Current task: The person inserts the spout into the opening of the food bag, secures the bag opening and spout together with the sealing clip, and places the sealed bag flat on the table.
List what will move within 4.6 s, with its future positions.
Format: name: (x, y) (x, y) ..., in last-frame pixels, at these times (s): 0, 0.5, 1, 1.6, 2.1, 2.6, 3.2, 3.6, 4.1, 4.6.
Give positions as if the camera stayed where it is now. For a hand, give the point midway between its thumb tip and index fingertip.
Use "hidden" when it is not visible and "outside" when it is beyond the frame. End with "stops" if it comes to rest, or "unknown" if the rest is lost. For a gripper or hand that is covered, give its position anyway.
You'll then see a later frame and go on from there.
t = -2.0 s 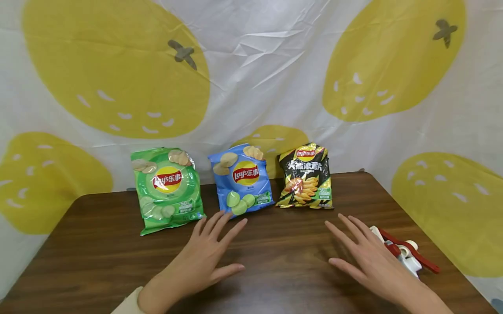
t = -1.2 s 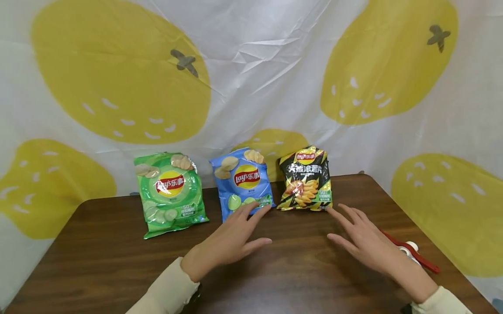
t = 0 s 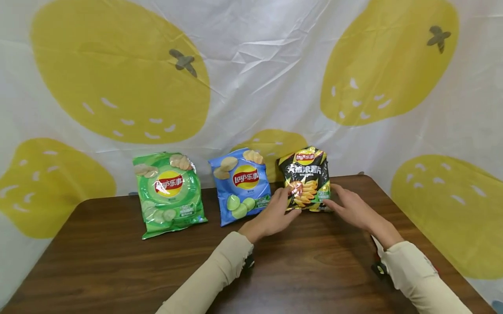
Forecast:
black and yellow chip bag: (305, 181) (304, 180) (304, 184) (298, 195) (282, 214) (270, 227) (267, 236) stops
white sealing clip: (384, 251) (384, 251) (384, 251) (384, 251) (384, 251) (384, 251) (384, 251) (384, 255) (385, 258) (377, 260)
left hand: (295, 195) (289, 190) (287, 187) (285, 198) (271, 216) (260, 228) (258, 242) stops
right hand: (325, 190) (323, 188) (324, 193) (322, 202) (310, 221) (299, 234) (297, 238) (342, 229) (373, 238) (367, 250)

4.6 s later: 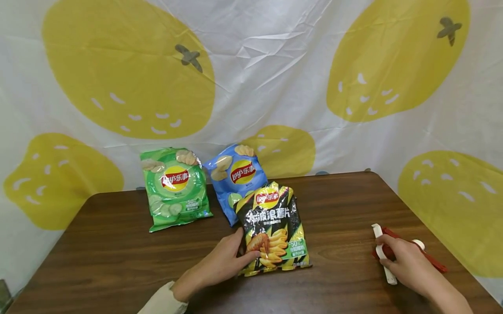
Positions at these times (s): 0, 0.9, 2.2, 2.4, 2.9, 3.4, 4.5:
white sealing clip: (380, 253) (352, 253) (279, 243) (282, 244) (288, 242) (289, 247) (292, 243)
red capped spout: (388, 251) (360, 250) (292, 247) (294, 247) (295, 235) (305, 244) (307, 239)
left hand: (261, 237) (259, 228) (274, 228) (275, 229) (277, 227) (284, 240) (285, 237)
right hand: (373, 247) (346, 247) (284, 248) (286, 248) (287, 233) (294, 244) (298, 239)

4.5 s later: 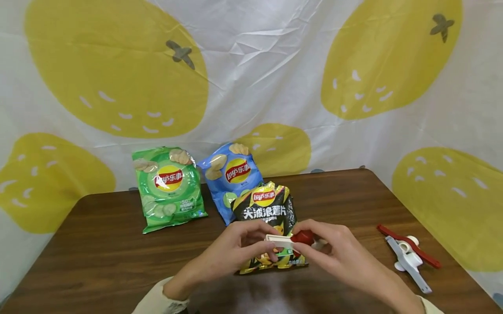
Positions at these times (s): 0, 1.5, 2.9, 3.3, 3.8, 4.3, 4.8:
white sealing clip: (287, 243) (284, 281) (295, 283) stops
red capped spout: (303, 238) (294, 270) (294, 217) (285, 194) (285, 186) (289, 185) (306, 179)
left hand: (281, 237) (263, 272) (249, 193) (256, 181) (260, 183) (267, 174) (273, 185)
right hand: (293, 238) (289, 264) (297, 208) (291, 187) (291, 180) (297, 178) (310, 176)

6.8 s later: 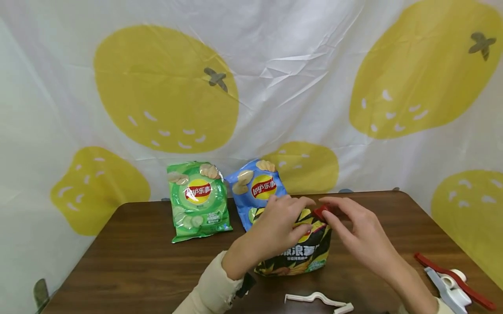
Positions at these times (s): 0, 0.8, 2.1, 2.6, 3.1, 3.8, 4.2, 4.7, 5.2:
black and yellow chip bag: (297, 249) (297, 248) (308, 253) (309, 252) (308, 254) (297, 248) stops
white sealing clip: (321, 302) (321, 302) (321, 302) (321, 302) (321, 302) (321, 302) (311, 296) (312, 297) (321, 278)
red capped spout: (321, 213) (322, 215) (314, 222) (311, 222) (310, 221) (302, 214) stops
left hand: (315, 213) (314, 213) (310, 224) (307, 222) (308, 221) (300, 216) (297, 215) (298, 216) (301, 213)
right hand: (320, 205) (316, 211) (308, 219) (304, 217) (305, 213) (323, 279) (319, 307) outside unknown

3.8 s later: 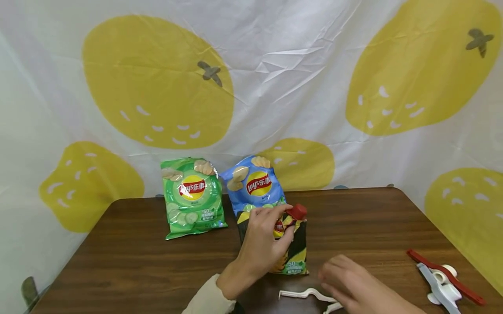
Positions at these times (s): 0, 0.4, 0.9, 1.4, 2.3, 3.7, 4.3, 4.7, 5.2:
black and yellow chip bag: (292, 246) (290, 245) (290, 245) (290, 246) (289, 251) (286, 258) (286, 257) (287, 259) (286, 262)
white sealing clip: (312, 297) (304, 295) (306, 296) (316, 277) (336, 240) (296, 237) (296, 234) (298, 235) (300, 238)
red capped spout: (297, 212) (295, 211) (295, 212) (295, 212) (295, 216) (296, 223) (296, 223) (299, 223) (300, 226)
left hand: (295, 214) (292, 213) (293, 214) (296, 211) (298, 216) (299, 224) stops
right hand: (317, 276) (313, 304) (312, 313) unknown

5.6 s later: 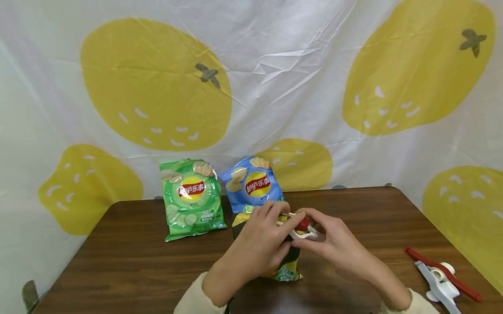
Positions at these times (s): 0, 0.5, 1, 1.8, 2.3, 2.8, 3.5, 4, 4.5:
black and yellow chip bag: (286, 263) (279, 254) (277, 256) (271, 253) (270, 253) (273, 249) (271, 253) (271, 252) (278, 259)
white sealing clip: (300, 235) (297, 231) (295, 233) (290, 241) (289, 242) (289, 242) (286, 230) (288, 230) (294, 235)
left hand: (299, 223) (286, 212) (284, 213) (280, 214) (278, 214) (288, 228) (284, 224) (285, 216) (296, 221)

